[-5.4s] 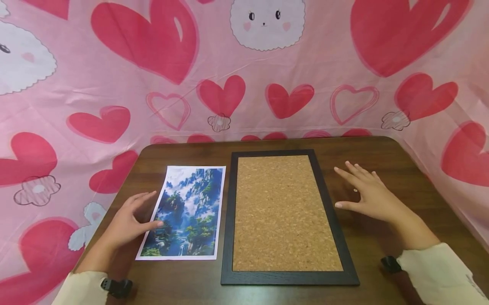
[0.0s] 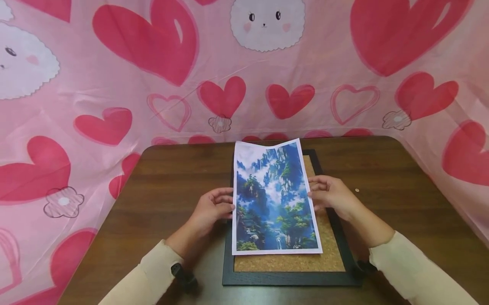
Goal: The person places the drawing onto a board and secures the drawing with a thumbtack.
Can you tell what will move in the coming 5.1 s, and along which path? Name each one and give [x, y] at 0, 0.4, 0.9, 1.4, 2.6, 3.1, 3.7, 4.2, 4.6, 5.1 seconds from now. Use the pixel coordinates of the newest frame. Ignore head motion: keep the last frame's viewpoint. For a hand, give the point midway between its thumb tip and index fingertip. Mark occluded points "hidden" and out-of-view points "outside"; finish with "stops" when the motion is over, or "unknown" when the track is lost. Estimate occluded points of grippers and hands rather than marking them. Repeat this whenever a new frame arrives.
mountain landscape drawing: [273, 196] [279, 204] [283, 209] stops
small metal thumbtack: [357, 190] [357, 190] [357, 190] [357, 190] [357, 190] [358, 189] [354, 182] [339, 172] [321, 163] [303, 160]
left hand: [235, 200] [242, 205] [246, 208] stops
right hand: [308, 189] [313, 193] [317, 199] [331, 197] [363, 190] [360, 192] [357, 185] [342, 173] [324, 164] [304, 160]

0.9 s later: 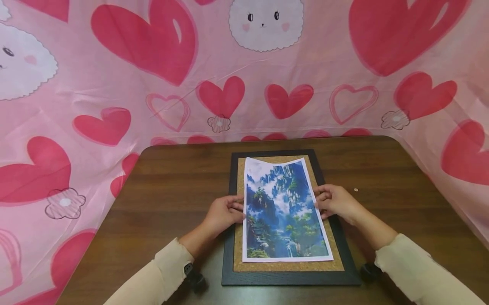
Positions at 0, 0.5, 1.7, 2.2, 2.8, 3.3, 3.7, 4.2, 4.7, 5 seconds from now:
small metal thumbtack: [356, 190] [356, 190] [356, 190] [356, 189] [353, 182] [338, 172] [320, 163] [302, 160] [288, 159] [281, 163]
right hand: [316, 198] [330, 197] [361, 190] [358, 192] [355, 185] [340, 173] [322, 164] [303, 160] [289, 159] [282, 164]

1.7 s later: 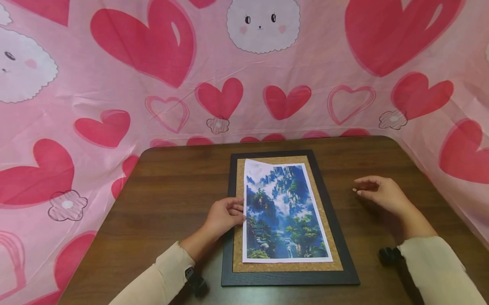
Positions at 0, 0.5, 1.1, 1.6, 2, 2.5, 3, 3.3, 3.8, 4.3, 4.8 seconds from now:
small metal thumbtack: [355, 190] [354, 189] [351, 182] [335, 172] [317, 163] [300, 161] [286, 159] [279, 163] [275, 167] stops
right hand: [359, 190] [356, 191] [354, 184] [338, 173] [320, 164] [301, 160] [287, 159] [280, 164] [276, 168] stops

